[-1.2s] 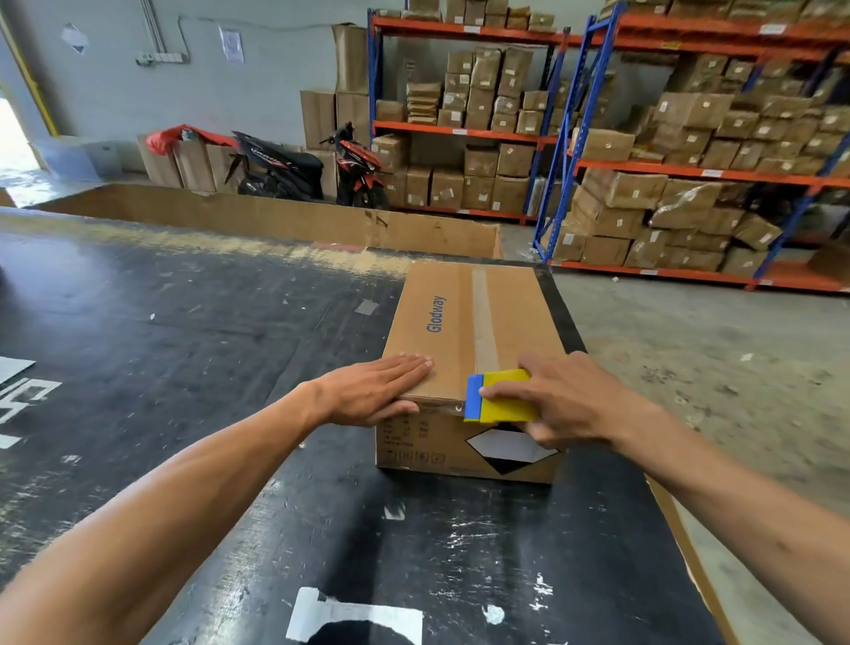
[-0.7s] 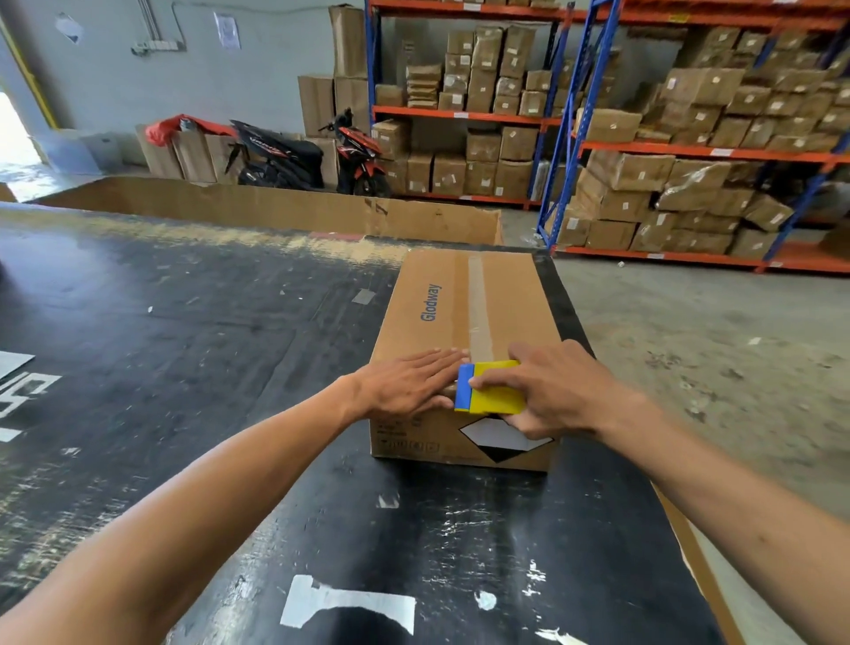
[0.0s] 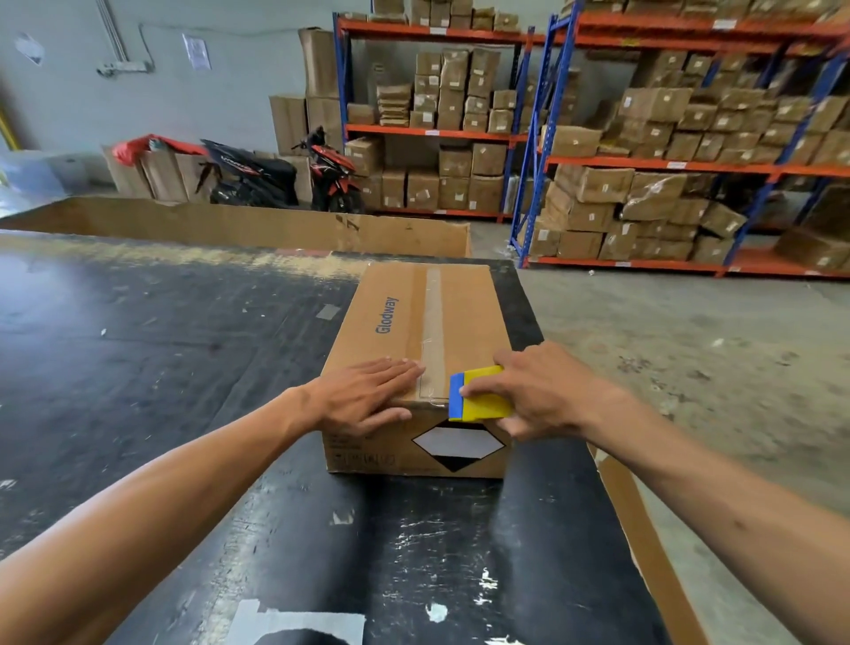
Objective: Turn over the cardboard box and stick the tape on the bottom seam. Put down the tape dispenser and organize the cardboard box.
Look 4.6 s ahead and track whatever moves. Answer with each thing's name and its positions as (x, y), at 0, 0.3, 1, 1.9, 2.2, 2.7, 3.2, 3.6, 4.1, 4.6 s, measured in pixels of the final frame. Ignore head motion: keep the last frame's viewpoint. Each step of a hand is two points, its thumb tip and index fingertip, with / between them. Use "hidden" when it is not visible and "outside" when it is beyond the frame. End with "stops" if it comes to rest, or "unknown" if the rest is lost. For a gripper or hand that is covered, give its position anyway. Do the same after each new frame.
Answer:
brown Glodway cardboard box: (421, 362) (421, 362) (421, 362) (421, 362) (421, 362) (421, 362) (421, 362) (421, 362) (407, 360) (377, 361)
yellow and blue tape dispenser with tape roll: (485, 396) (484, 395) (543, 401) (573, 405) (565, 407) (550, 417) (555, 458) (564, 474) (555, 473) (555, 473)
left hand: (410, 406)/(424, 361) (446, 402)/(456, 364) (443, 403)/(456, 364) (474, 407)/(487, 368) (471, 407)/(484, 369) (481, 407)/(487, 366) (510, 412)/(513, 393) (514, 401)/(512, 389) (511, 389)/(467, 349) (401, 417)/(396, 363)
right hand: (487, 411)/(451, 378) (484, 410)/(450, 378) (556, 439)/(518, 398) (586, 438)/(546, 397) (577, 453)/(545, 413) (574, 453)/(549, 423) (542, 431)/(544, 426) (576, 454)/(574, 470) (511, 327)/(524, 324) (420, 374)/(418, 348)

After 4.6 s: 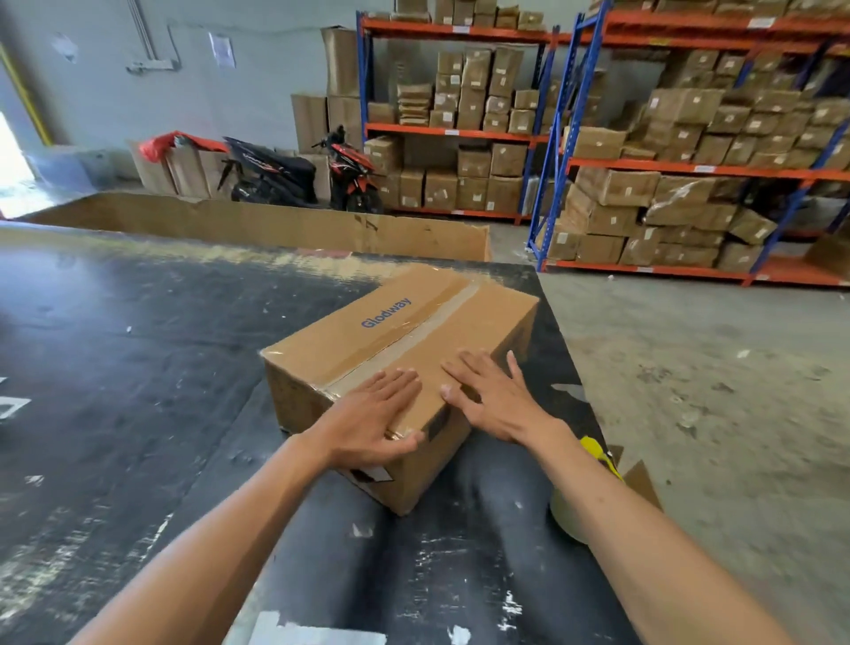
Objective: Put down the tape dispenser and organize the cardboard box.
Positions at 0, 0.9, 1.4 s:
left hand: (427, 432)/(421, 375) (352, 418)/(341, 347) (377, 366)/(348, 332)
right hand: (446, 388)/(443, 360) (469, 378)/(493, 352) (460, 383)/(497, 351)

